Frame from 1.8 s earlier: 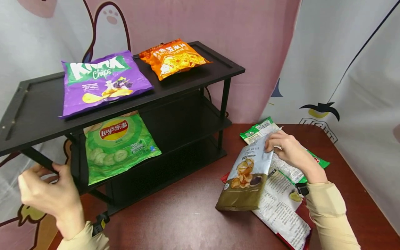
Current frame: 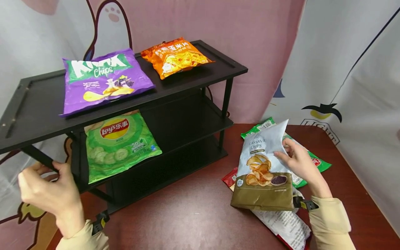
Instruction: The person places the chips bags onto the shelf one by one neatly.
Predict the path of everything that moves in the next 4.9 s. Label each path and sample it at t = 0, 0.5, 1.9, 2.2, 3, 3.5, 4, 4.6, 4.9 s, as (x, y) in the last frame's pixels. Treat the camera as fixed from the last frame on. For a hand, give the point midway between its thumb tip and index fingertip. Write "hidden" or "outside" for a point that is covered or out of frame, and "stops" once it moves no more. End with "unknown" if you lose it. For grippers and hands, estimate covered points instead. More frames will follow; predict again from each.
light blue and brown cassava chips bag: (263, 170) (279, 162) (204, 152) (200, 144) (199, 144) (197, 141) (192, 131) (188, 125) (189, 125)
right hand: (285, 154) (305, 151) (222, 123) (219, 117) (209, 165) (206, 165) (201, 147) (194, 140) (196, 144)

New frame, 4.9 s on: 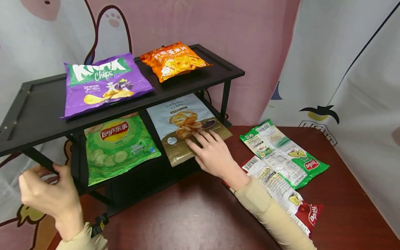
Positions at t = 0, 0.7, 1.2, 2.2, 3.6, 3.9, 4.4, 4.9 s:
red and white Chuba chips bag: (275, 192) (275, 192) (275, 192) (275, 192) (263, 162) (260, 147) (269, 148) (271, 154)
right hand: (194, 146) (189, 146) (199, 146) (252, 206) (272, 151) (276, 147) (289, 153) (296, 163)

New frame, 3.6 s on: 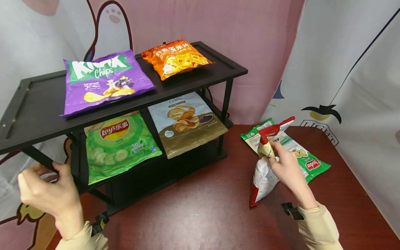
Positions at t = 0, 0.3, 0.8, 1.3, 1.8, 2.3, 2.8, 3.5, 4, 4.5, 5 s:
red and white Chuba chips bag: (267, 163) (264, 147) (272, 148) (274, 154) (275, 152) (281, 165) (273, 169) (270, 170) (268, 171) (263, 172) (239, 176)
right hand: (274, 151) (278, 146) (291, 152) (297, 162) (270, 166) (266, 159) (264, 155) (275, 159) (279, 151) (272, 150) (251, 154)

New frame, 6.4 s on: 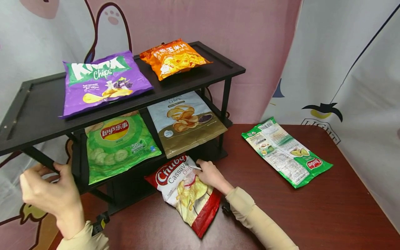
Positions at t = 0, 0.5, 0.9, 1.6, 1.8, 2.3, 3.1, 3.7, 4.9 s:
red and white Chuba chips bag: (187, 191) (179, 184) (177, 185) (166, 182) (165, 180) (166, 179) (149, 179) (148, 179) (141, 179)
right hand: (199, 169) (192, 164) (190, 175) (178, 186) (178, 187) (170, 202) (151, 197) (157, 203) (205, 169)

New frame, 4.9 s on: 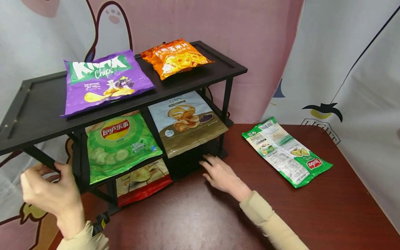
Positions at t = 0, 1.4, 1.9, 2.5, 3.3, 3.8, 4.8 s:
green and white Chuba chips bag: (286, 151) (284, 147) (282, 140) (286, 142) (286, 157) (278, 162) (268, 167)
right hand: (206, 169) (296, 165) (310, 153) (321, 147) (322, 150) (292, 157) (285, 170)

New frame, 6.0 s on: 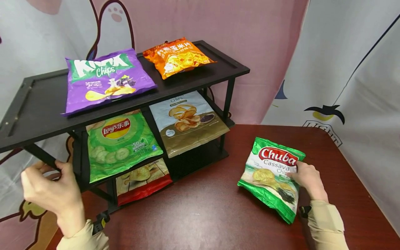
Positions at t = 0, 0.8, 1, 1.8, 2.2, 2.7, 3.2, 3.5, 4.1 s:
green and white Chuba chips bag: (273, 176) (254, 190) (242, 189) (211, 181) (207, 180) (203, 182) (203, 181) (203, 180) (201, 176)
right hand: (298, 171) (268, 173) (255, 171) (223, 159) (218, 153) (219, 197) (214, 187) (217, 171) (221, 160)

